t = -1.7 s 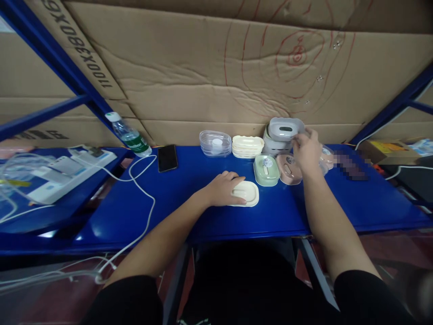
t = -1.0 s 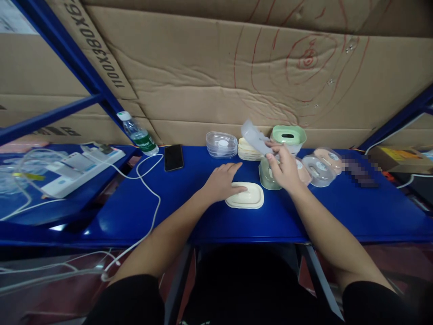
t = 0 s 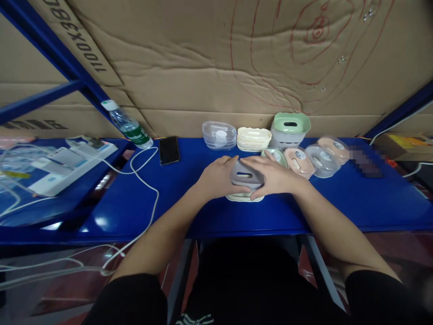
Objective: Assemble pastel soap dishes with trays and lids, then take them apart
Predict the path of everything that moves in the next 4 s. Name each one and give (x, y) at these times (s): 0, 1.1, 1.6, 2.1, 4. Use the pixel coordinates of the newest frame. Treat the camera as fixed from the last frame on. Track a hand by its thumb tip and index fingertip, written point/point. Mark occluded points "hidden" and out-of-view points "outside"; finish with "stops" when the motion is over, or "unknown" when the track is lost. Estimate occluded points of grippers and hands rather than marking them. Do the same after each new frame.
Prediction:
grey soap dish body: (246, 175) (242, 187) (242, 184) (240, 181) (238, 180)

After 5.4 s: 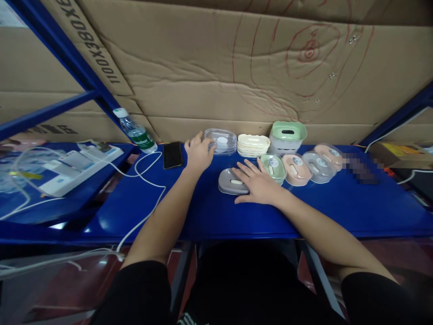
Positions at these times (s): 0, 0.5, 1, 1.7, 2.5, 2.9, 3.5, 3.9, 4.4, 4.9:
grey soap dish body: (234, 181) (236, 181) (236, 181) (236, 181) (233, 180) (226, 174) (243, 170) (249, 168) (241, 167) (241, 167)
clear lid with sticker: (221, 140) (219, 130) (240, 159) (235, 175) (233, 177) (226, 170) (243, 166) (249, 166) (244, 164) (244, 164)
cream soap dish tray: (254, 143) (254, 143) (254, 143) (254, 143) (254, 143) (254, 143) (254, 143) (250, 141) (252, 133) (231, 159)
left hand: (215, 145)/(214, 141) (213, 143)/(208, 142) (229, 155)/(226, 160) (237, 169)/(232, 159) (231, 183)/(233, 166) (226, 177)/(220, 167) (241, 182)/(241, 162) (249, 182)/(243, 162) (248, 177)/(231, 150) (246, 180)/(210, 135)
right hand: (233, 203)/(232, 169) (237, 181)/(246, 144) (253, 167)/(259, 153) (237, 191)/(244, 159) (238, 193)/(240, 166) (242, 180)/(237, 170) (250, 165)/(251, 157) (263, 144)/(261, 143) (262, 143)/(261, 144) (250, 173)/(250, 174)

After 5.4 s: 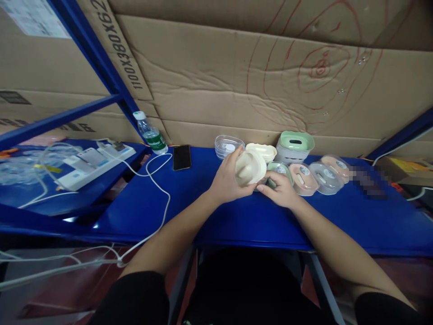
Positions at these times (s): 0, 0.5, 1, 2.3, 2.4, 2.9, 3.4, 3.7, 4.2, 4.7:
cream soap dish tray: (250, 168) (261, 187) (261, 217) (261, 209) stops
green soap dish body: (296, 142) (296, 142) (296, 142) (295, 140) (296, 141) (296, 140) (297, 136) (275, 144) (262, 179) (263, 202)
left hand: (255, 186)/(243, 146) (258, 205)/(265, 172) (267, 238)/(273, 208) (267, 230)/(270, 206) (267, 230)/(270, 207) (264, 230)/(271, 207) (264, 225)/(273, 197) (265, 197)/(254, 155) (256, 202)/(257, 159) (257, 224)/(262, 189)
right hand: (256, 186)/(257, 183) (281, 161)/(278, 166) (284, 156)/(283, 158) (293, 151)/(289, 148) (293, 152)/(288, 149) (294, 149)/(290, 149) (297, 148)/(293, 147) (287, 162)/(288, 160) (284, 186)/(280, 171) (269, 222)/(255, 187)

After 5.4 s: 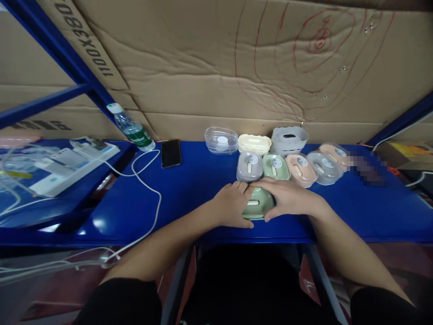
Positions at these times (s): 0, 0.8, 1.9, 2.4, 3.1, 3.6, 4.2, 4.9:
green soap dish body: (256, 203) (245, 199) (245, 200) (245, 200) (249, 200) (246, 200) (208, 182) (226, 168)
clear lid with sticker: (221, 139) (221, 139) (243, 159) (248, 182) (250, 196) (246, 197) (208, 179) (227, 164)
left hand: (252, 226)/(253, 191) (216, 147)/(213, 141) (228, 166)/(222, 164) (248, 199)/(254, 164) (243, 216)/(253, 180) (239, 224)/(248, 185) (205, 192)/(210, 167) (234, 168)/(218, 150)
right hand: (263, 221)/(247, 187) (255, 213)/(244, 185) (258, 181)/(261, 157) (259, 178)/(252, 157) (259, 176)/(256, 170) (254, 198)/(249, 181) (246, 201)/(238, 184) (256, 177)/(250, 170)

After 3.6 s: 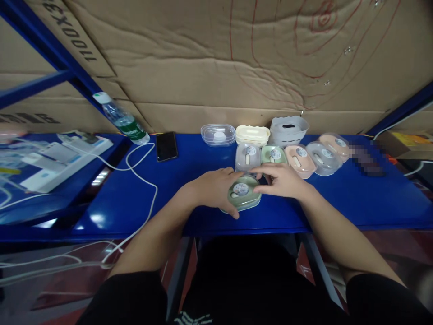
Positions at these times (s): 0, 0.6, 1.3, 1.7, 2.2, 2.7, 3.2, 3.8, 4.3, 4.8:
green soap dish body: (244, 194) (205, 176) (223, 161) (222, 162) (218, 162) stops
clear lid with sticker: (244, 190) (205, 172) (224, 157) (222, 157) stops
cream soap dish tray: (252, 134) (252, 134) (252, 134) (248, 134) (251, 122) (257, 137) (261, 182) (252, 211) (253, 207) (253, 207)
grey soap dish body: (289, 128) (289, 128) (289, 128) (289, 128) (289, 128) (289, 128) (289, 128) (289, 128) (286, 130) (291, 118)
left hand: (237, 218)/(246, 179) (202, 187)/(207, 162) (232, 163)/(215, 144) (232, 163)/(217, 146) (231, 161)/(212, 142) (248, 181)/(215, 131) (255, 186)/(267, 165) (263, 230)/(260, 190) (266, 222)/(260, 187) (264, 220)/(258, 188)
right hand: (252, 192)/(247, 175) (244, 195)/(236, 178) (254, 171)/(248, 164) (260, 139)/(257, 137) (265, 132)/(263, 131) (287, 147)/(283, 149) (261, 176)/(268, 179) (279, 140)/(282, 144) (290, 136)/(286, 136) (294, 130)/(291, 133)

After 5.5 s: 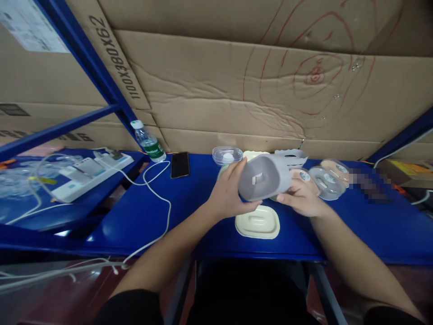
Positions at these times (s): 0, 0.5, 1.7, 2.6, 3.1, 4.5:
grey soap dish body: (264, 178) (262, 215) stops
clear lid with sticker: (227, 155) (227, 155) (227, 155) (227, 155) (224, 155) (260, 211)
left hand: (259, 202)/(247, 157) (252, 233)/(263, 200) (250, 237)/(256, 201) (256, 242)/(258, 197) (254, 242)/(258, 197) (249, 229)/(263, 198)
right hand: (275, 199)/(269, 194) (271, 233)/(256, 200) (267, 235)/(251, 196) (262, 158)/(257, 157) (235, 158)/(234, 160) (278, 210)/(266, 192)

